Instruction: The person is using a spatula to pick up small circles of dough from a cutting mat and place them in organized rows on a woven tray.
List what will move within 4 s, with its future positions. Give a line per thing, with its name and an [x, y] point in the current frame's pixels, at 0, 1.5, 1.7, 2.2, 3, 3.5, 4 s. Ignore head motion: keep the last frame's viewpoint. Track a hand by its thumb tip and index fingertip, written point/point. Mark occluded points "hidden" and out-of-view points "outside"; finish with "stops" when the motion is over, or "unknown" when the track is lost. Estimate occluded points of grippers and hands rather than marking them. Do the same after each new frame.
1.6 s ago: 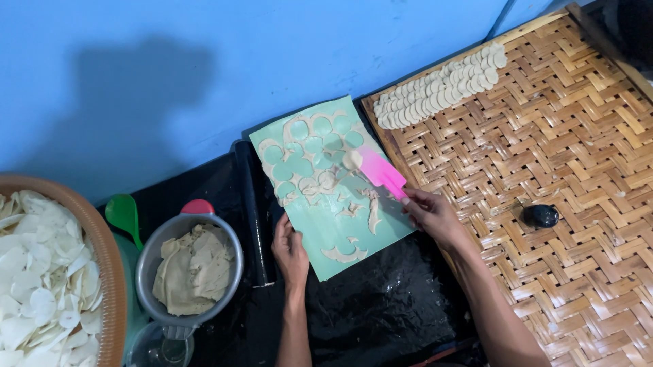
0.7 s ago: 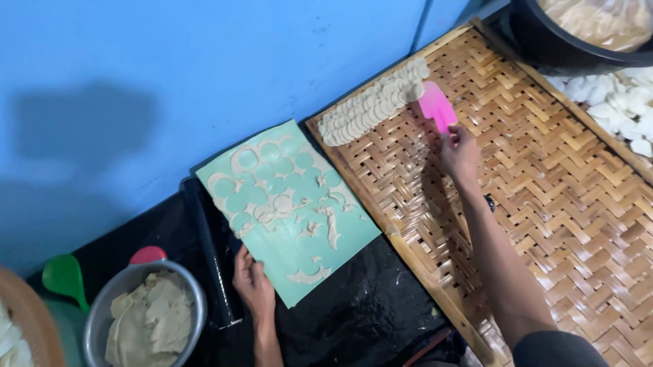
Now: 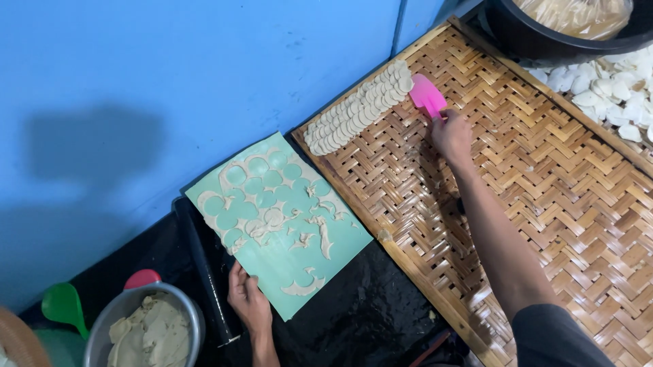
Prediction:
pink spatula: [428, 97] [318, 235] [306, 226] [293, 238] [287, 240] [304, 217] [302, 214]
right hand: [437, 118]/[443, 113] [348, 246]/[346, 237] [340, 243]/[338, 233] [328, 251]/[319, 241] [324, 254]/[314, 242] [332, 235]/[329, 221] [328, 234]/[326, 221]

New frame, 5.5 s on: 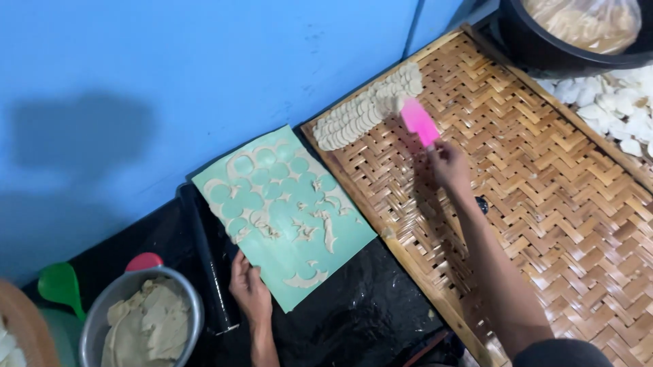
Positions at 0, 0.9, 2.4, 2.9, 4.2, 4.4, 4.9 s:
pink spatula: [419, 121] [441, 92] [291, 217] [285, 229] [305, 212] [291, 215] [287, 210]
small dough circle: [402, 103] [420, 79] hidden hidden hidden hidden hidden
right hand: [428, 149]/[430, 145] [446, 114]/[451, 112] [323, 239]/[319, 226] [320, 245]/[306, 229] [333, 233]/[332, 219] [321, 235]/[318, 219] [315, 231]/[311, 216]

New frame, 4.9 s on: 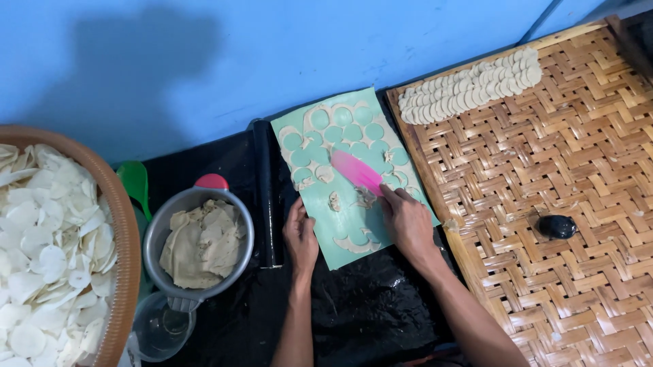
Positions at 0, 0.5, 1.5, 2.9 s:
pink spatula: [358, 173] [359, 175] [441, 150] [449, 173]
small dough circle: [324, 173] [324, 173] [421, 129] [418, 130]
right hand: [381, 202]/[381, 187] [383, 202]/[382, 189] [452, 181]/[447, 179] [464, 207]/[470, 195]

